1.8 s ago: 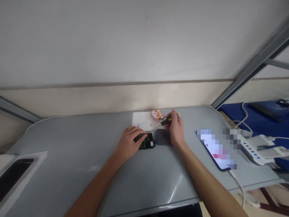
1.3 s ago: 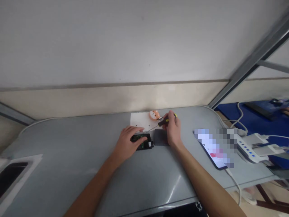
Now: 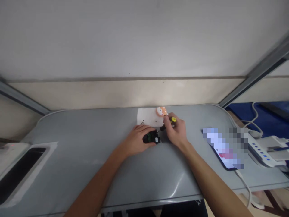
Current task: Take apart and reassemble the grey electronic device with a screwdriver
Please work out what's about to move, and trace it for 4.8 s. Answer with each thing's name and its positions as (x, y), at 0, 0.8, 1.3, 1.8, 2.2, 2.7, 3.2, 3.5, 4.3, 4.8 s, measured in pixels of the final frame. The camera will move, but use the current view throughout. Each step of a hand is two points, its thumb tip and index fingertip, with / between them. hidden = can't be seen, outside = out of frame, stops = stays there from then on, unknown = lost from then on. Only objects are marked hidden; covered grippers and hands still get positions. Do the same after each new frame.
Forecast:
black and yellow screwdriver: (166, 125) (155, 124) (163, 119) (167, 119) (167, 120) (166, 118) (164, 117) (166, 119) (163, 119) (166, 119)
left hand: (154, 143)/(157, 131) (155, 144)/(156, 133) (154, 143)/(154, 135) stops
right hand: (164, 117)/(165, 124) (148, 120)/(155, 126) (159, 111)/(158, 113) (169, 107)/(165, 112) (166, 110)/(166, 117) (167, 108)/(164, 113) (170, 105)/(161, 110) (164, 111)/(167, 115) (167, 108)/(165, 113) (165, 110)/(167, 115)

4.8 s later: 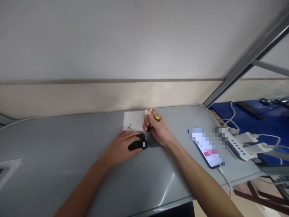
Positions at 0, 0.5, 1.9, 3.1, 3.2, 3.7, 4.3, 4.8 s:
black and yellow screwdriver: (151, 125) (151, 122) (149, 120) (141, 127) (138, 128) (132, 125) stops
left hand: (141, 148)/(141, 143) (141, 148)/(142, 142) (133, 133)/(134, 135) (130, 136)/(132, 139) stops
right hand: (149, 115)/(152, 120) (145, 117)/(150, 118) (155, 110)/(153, 114) (141, 123)/(142, 122) (138, 123)/(140, 122) (125, 121)/(130, 123) (129, 121)/(132, 123) (135, 115)/(133, 116)

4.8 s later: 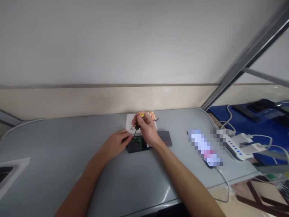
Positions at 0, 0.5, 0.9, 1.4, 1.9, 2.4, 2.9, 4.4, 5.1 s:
right hand: (139, 115)/(136, 117) (139, 115)/(138, 120) (142, 113)/(136, 118) (141, 114)/(134, 118) (147, 110)/(138, 117) (144, 114)/(137, 116) (146, 113)/(136, 116) (146, 112)/(138, 116) (144, 114)/(143, 118)

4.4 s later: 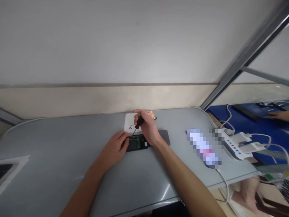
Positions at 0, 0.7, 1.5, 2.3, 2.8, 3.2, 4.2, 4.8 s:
black and yellow screwdriver: (138, 124) (140, 126) (138, 126) (142, 124) (175, 140) (151, 147) (148, 122) (145, 124)
device base with green circuit board: (137, 142) (137, 142) (137, 143) (137, 145) (139, 147) (133, 146) (138, 149) (139, 143)
grey vented device cover: (161, 138) (161, 138) (161, 138) (161, 138) (163, 142) (142, 146) (139, 144) (139, 136)
left hand: (128, 138)/(132, 137) (128, 138)/(133, 137) (128, 139)/(134, 137) (127, 139)/(133, 138) (134, 159)/(133, 136) (134, 159)/(135, 137) (132, 143)/(135, 141) (131, 137)/(132, 138)
right hand: (143, 111)/(135, 114) (141, 112)/(141, 116) (136, 115)/(140, 120) (141, 113)/(138, 112) (168, 146)/(161, 137) (151, 154)/(140, 144) (155, 116)/(151, 121) (150, 119)/(147, 122)

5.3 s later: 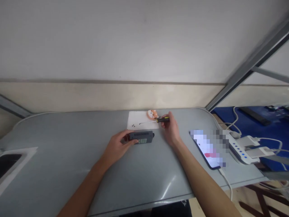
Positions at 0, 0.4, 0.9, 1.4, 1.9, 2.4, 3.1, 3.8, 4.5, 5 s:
black and yellow screwdriver: (159, 120) (153, 128) (152, 128) (149, 125) (169, 124) stops
left hand: (136, 140)/(135, 135) (136, 140)/(135, 133) (133, 139)/(133, 139) (131, 139)/(130, 142) (140, 140)/(143, 133) (146, 137)/(149, 135) (148, 137)/(149, 135) (148, 137)/(149, 135) (144, 136)/(150, 135) (143, 134)/(150, 134)
right hand: (169, 112)/(162, 118) (161, 115)/(155, 124) (159, 116)/(154, 124) (154, 118)/(151, 123) (177, 112)/(173, 119) (175, 113)/(171, 121) stops

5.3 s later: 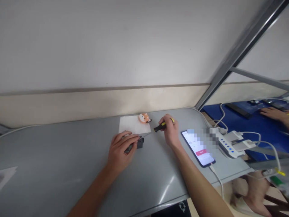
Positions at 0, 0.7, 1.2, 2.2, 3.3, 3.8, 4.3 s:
black and yellow screwdriver: (158, 128) (160, 130) (158, 131) (163, 116) (148, 124) (154, 120) (156, 119)
grey vented device cover: (134, 143) (134, 145) (134, 144) (130, 140) (132, 141) (136, 155) (137, 157)
left hand: (135, 140)/(140, 139) (138, 142)/(141, 137) (138, 142)/(142, 142) (110, 130)/(116, 128) (121, 145)/(125, 139) (128, 141)/(130, 139) (129, 161)/(135, 141)
right hand: (164, 116)/(160, 124) (167, 118)/(163, 126) (163, 121)/(161, 129) (171, 109)/(168, 114) (156, 113)/(151, 119) (163, 111)/(159, 116) (164, 110)/(160, 116)

